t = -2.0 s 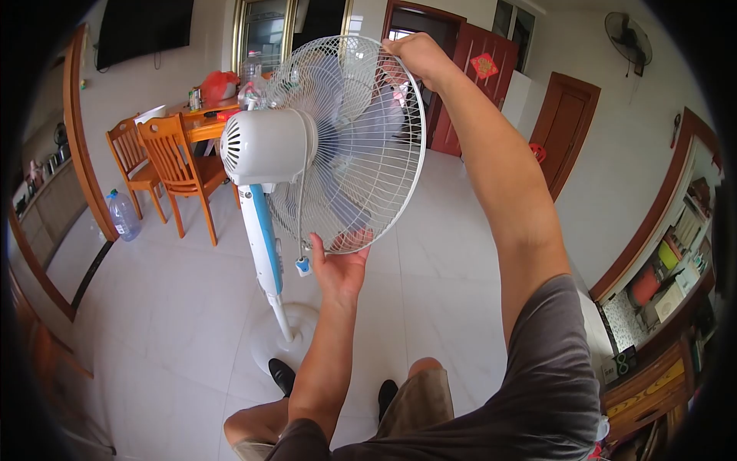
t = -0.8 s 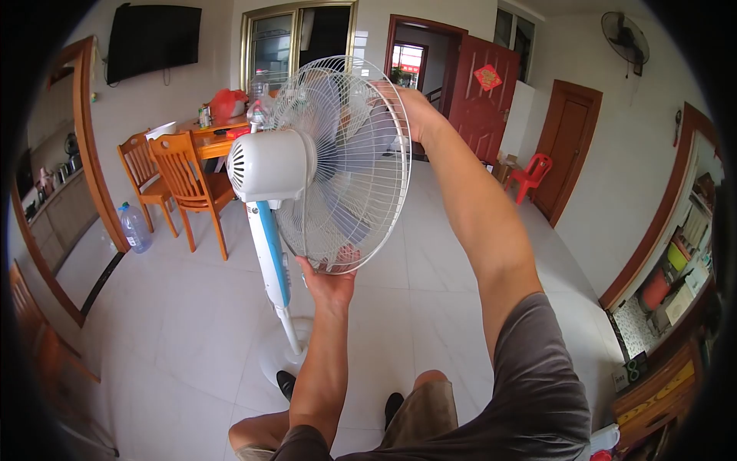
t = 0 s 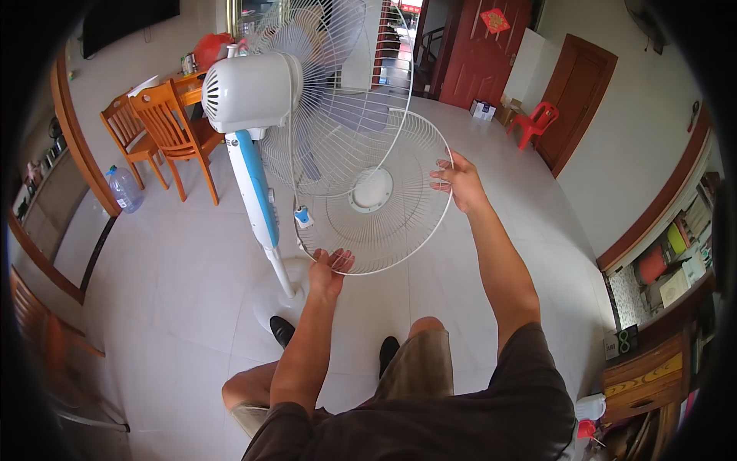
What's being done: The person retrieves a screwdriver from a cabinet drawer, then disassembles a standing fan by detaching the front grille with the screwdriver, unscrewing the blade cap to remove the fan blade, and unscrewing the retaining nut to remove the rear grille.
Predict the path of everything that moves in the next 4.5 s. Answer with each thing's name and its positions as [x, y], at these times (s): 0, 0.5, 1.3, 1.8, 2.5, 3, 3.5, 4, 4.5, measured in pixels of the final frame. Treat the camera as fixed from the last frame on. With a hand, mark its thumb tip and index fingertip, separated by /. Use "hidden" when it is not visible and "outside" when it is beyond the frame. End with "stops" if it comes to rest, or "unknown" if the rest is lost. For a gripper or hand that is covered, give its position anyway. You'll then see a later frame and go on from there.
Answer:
white wire front fan grille: [372, 190] [391, 225] [419, 227] [431, 228] [449, 234] [420, 225] [410, 227] stops
left hand: [322, 252]/[323, 249] [336, 263]/[327, 255] [354, 261]/[346, 249] [356, 259]/[349, 250] [364, 249]/[367, 246] [361, 249]/[365, 244] [361, 257]/[366, 252] [362, 263]/[366, 261] [358, 267]/[361, 266]
right hand: [440, 173]/[443, 150] [468, 250]/[473, 237] [501, 269]/[502, 258] [521, 274]/[520, 262] [547, 301]/[559, 266] [523, 336]/[551, 273] [519, 322]/[547, 267] [524, 295]/[546, 252] [528, 277]/[541, 243]

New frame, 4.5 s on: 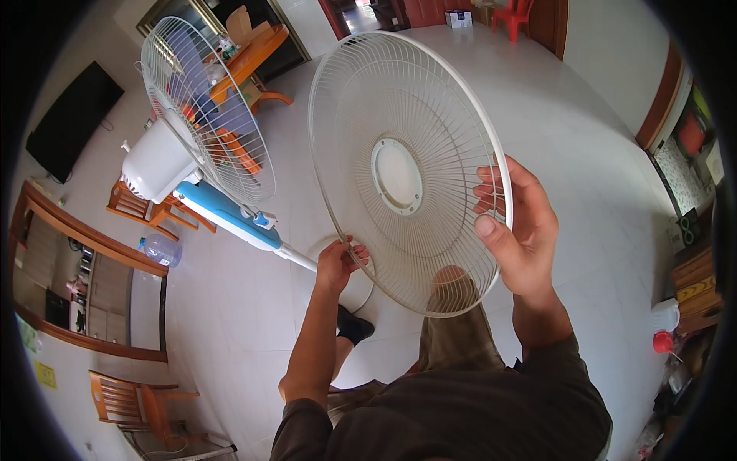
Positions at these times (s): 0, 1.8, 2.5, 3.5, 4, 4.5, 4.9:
white wire front fan grille: [400, 175] [503, 258] stops
white and blue standing fan: [213, 207] [208, 208] [207, 219] [223, 231] [226, 243] stops
translucent blue fan blade: [207, 104] [207, 104] [207, 104] [207, 104] [207, 104] [188, 180] [188, 181]
left hand: [345, 242]/[352, 238] [222, 202]/[209, 201] [216, 215]/[207, 200] [204, 227]/[218, 219] [121, 338]/[114, 328] [133, 302]/[136, 294] [133, 300]/[142, 298]
right hand: [479, 224]/[499, 159] [511, 299]/[521, 291] [504, 257]/[504, 257] [471, 228]/[471, 228] [189, 236]/[198, 224] [156, 245]/[179, 217] [158, 243]/[180, 220]

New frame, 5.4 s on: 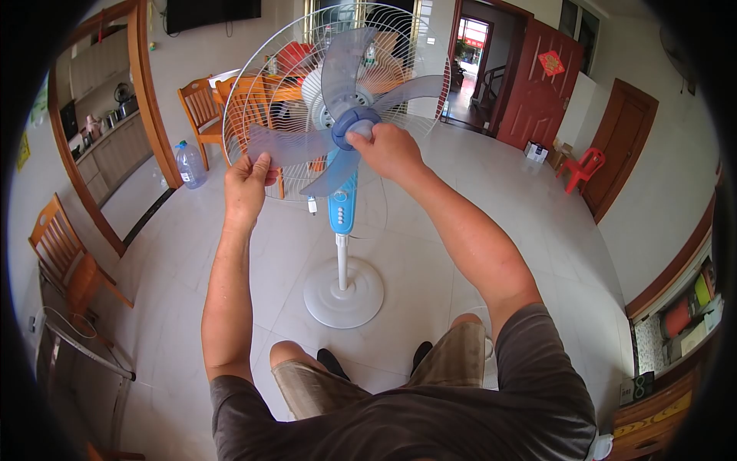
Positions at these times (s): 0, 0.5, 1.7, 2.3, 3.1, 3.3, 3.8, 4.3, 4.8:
right hand: [352, 139]/[374, 146] [352, 136]/[373, 148] [367, 131]/[373, 151] [367, 128]/[373, 142] [361, 133]/[364, 155] [364, 128]/[365, 149] [355, 135]/[365, 152] stops

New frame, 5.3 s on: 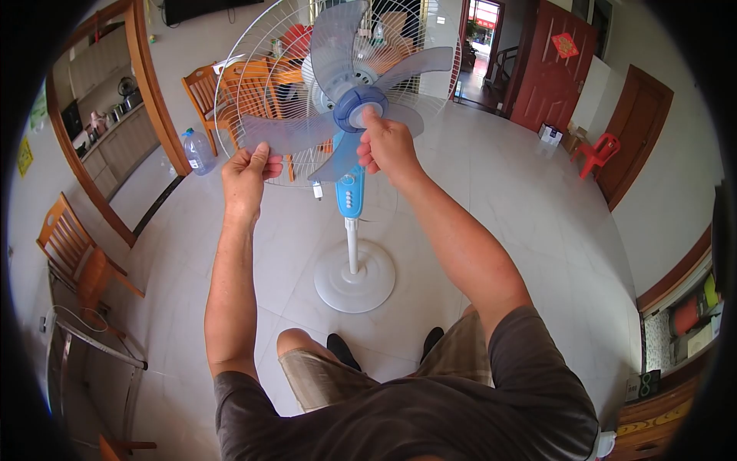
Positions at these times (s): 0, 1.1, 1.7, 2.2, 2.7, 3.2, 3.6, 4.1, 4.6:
translucent blue fan blade: [358, 108] [359, 109] [361, 108] [361, 108] [362, 110] [359, 111] [376, 165] [372, 251] [351, 282]
translucent white blade cap: [366, 115] [384, 165] [466, 220] [627, 308] [617, 316] [620, 319] [520, 251] [508, 253] [515, 267]
left hand: [265, 144]/[273, 154] [265, 147]/[269, 152] [312, 169]/[302, 151] [355, 124]/[339, 113] [362, 97]/[351, 101] [354, 92]/[348, 100] [365, 148]/[362, 157] [359, 245]/[362, 249] [340, 276]/[343, 279]
right hand: [363, 111]/[367, 138] [390, 157]/[386, 179] [479, 212]/[465, 226] [638, 307]/[616, 311] [623, 304]/[596, 324] [625, 321]/[601, 326] [536, 258]/[501, 243] [520, 251]/[501, 252] [525, 263]/[515, 272]

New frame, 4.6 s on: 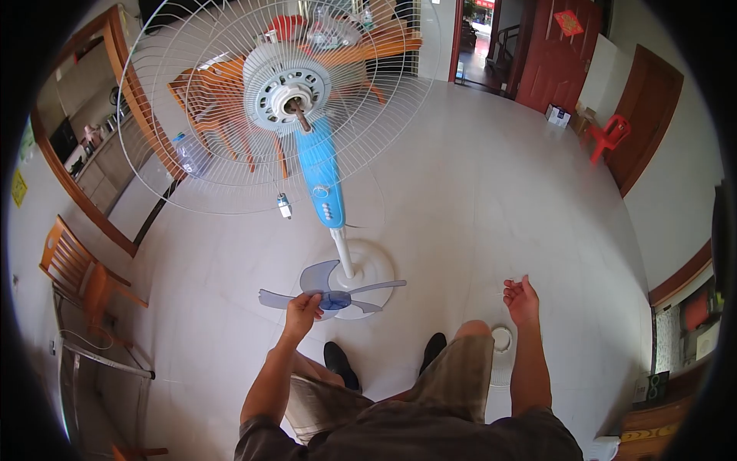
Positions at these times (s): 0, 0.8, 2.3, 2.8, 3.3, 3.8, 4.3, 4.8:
translucent blue fan blade: [333, 300] [343, 308] [345, 305] [335, 311] [329, 310] [329, 307] [317, 322] [316, 321]
translucent white blade cap: [517, 280] [472, 348] hidden hidden [379, 281] hidden hidden hidden
left hand: [318, 296]/[322, 298] [329, 299]/[334, 302] [333, 295]/[336, 300] [321, 304]/[324, 306] [314, 302]/[319, 305] [302, 301]/[311, 304] [289, 319]/[298, 322] [284, 319]/[295, 322]
right hand: [528, 276]/[517, 286] [472, 343]/[473, 354] [465, 317]/[474, 315] [378, 285]/[382, 284] [377, 283]/[386, 287] [410, 265]/[410, 272] [384, 306]/[383, 309] [385, 311]/[384, 313]

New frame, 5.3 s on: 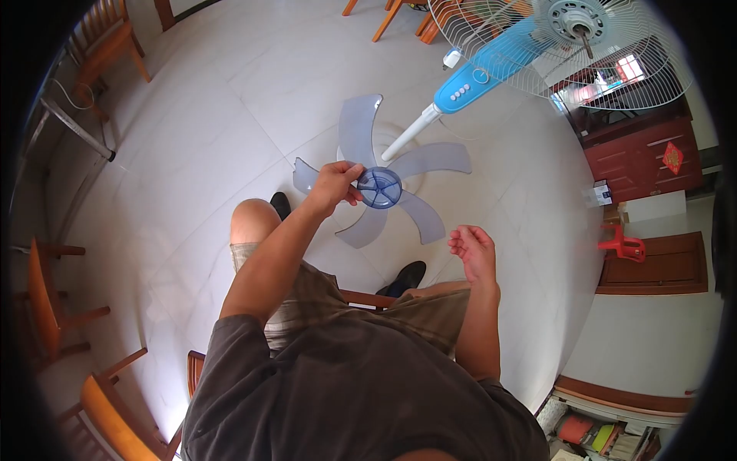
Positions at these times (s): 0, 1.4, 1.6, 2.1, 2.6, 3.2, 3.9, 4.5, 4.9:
right hand: [464, 228]/[459, 229] [465, 231]/[460, 233] [465, 231]/[459, 235] [475, 227]/[469, 232] [470, 226]/[464, 231] [465, 224]/[462, 225] [463, 229]/[458, 230] [497, 250]/[491, 251] [417, 246]/[414, 250]

